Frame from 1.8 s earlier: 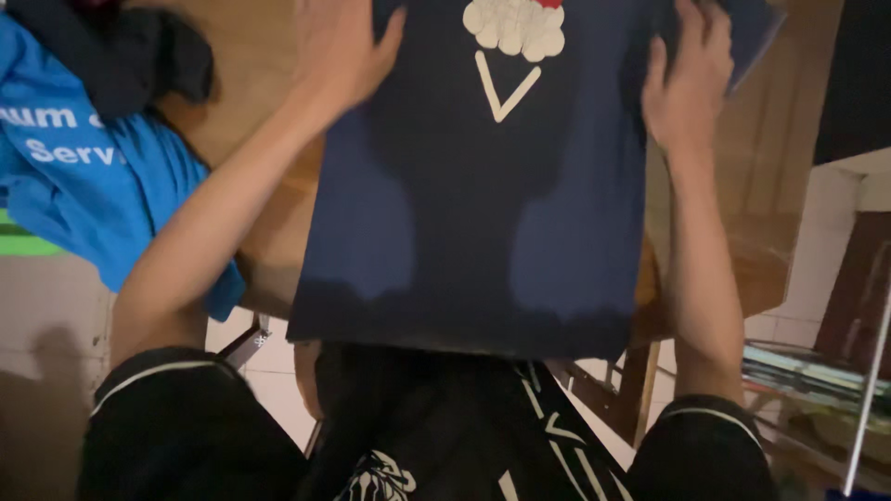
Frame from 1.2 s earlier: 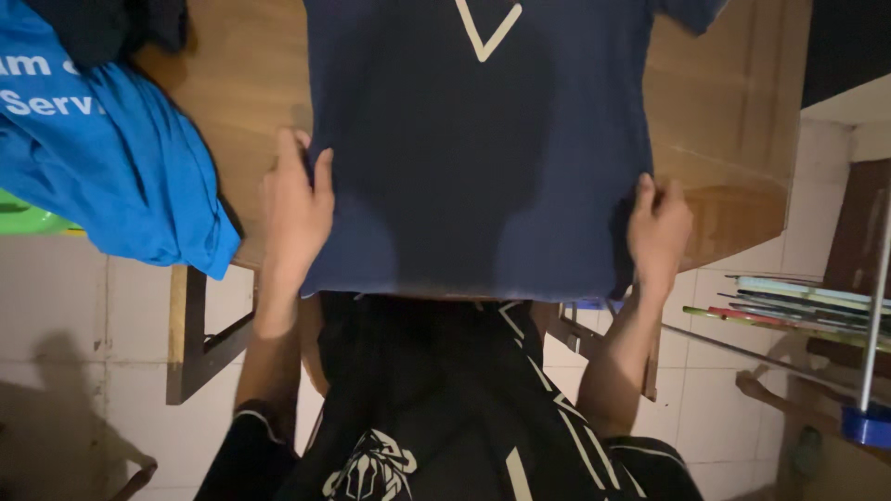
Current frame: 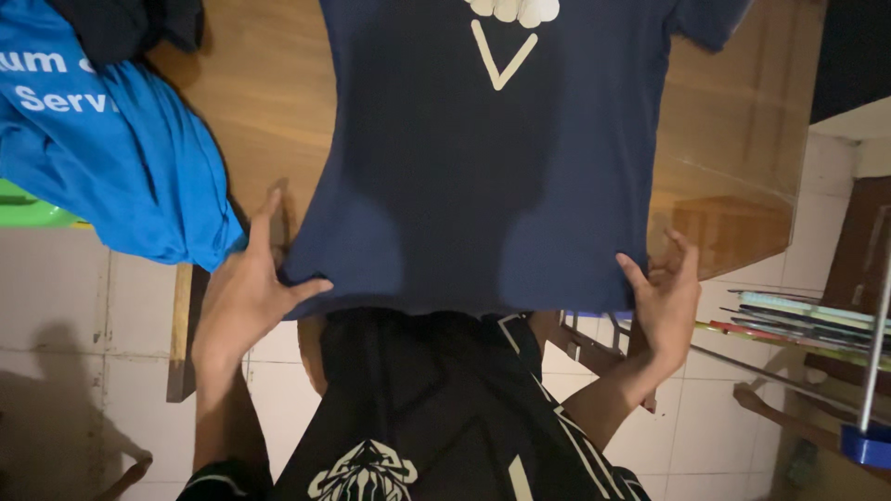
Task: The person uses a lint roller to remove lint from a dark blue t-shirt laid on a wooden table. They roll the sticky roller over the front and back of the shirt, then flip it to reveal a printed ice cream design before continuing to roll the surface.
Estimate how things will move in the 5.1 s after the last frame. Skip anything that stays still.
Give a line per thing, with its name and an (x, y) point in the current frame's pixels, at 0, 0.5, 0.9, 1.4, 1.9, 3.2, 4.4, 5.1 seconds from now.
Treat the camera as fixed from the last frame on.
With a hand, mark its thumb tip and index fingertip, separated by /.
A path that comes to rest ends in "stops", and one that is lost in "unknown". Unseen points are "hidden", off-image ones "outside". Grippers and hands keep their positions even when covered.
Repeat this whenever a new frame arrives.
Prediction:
dark blue t-shirt with ice cream print: (497, 89) (497, 91) (495, 72) (502, 72) (498, 77) (499, 80) (506, 72) (506, 72)
left hand: (323, 289)/(269, 187) (315, 254)/(274, 204) (331, 58)/(307, 27) (338, 26)/outside (303, 41)/outside (319, 163)/(314, 108) outside outside
right hand: (619, 259)/(668, 232) (637, 230)/(668, 208) (579, 103)/(613, 53) (530, 109)/(552, 62) (655, 144)/(672, 150) (638, 193)/(675, 183) (629, 23)/outside outside

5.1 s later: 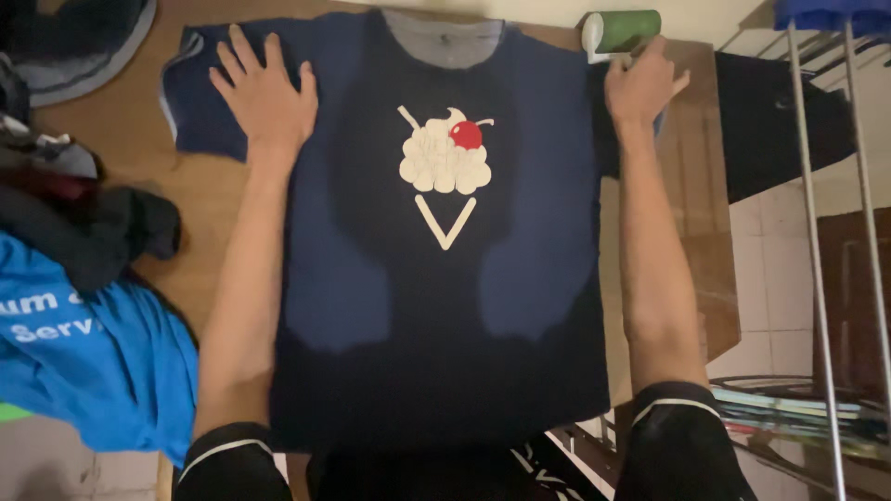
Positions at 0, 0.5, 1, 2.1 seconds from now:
green and white lint roller: (621, 32) (620, 34) (646, 12) (434, 104)
left hand: (301, 70)/(263, 39) (303, 59)/(264, 25) (297, 62)/(258, 27) (288, 64)/(248, 29)
right hand: (622, 60)/(644, 46) (614, 55)/(659, 24) (634, 33)/(708, 1) (478, 117)/(470, 110)

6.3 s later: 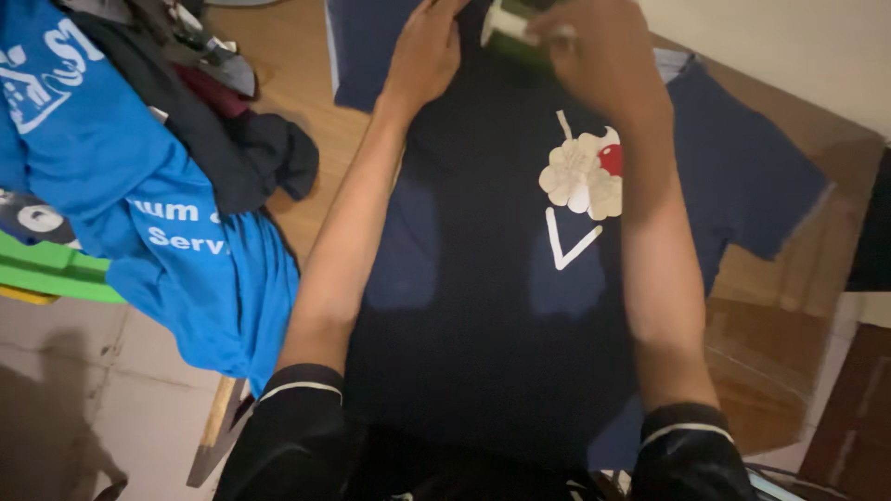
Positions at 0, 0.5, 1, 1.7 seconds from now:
green and white lint roller: (518, 28) (502, 155) (526, 20) (499, 75)
left hand: (451, 22)/outside (448, 21)/(449, 2) (446, 20)/outside (444, 20)/outside
right hand: (557, 35)/(539, 33) (540, 156)/(512, 154) (561, 36)/(543, 32) (521, 99)/(500, 96)

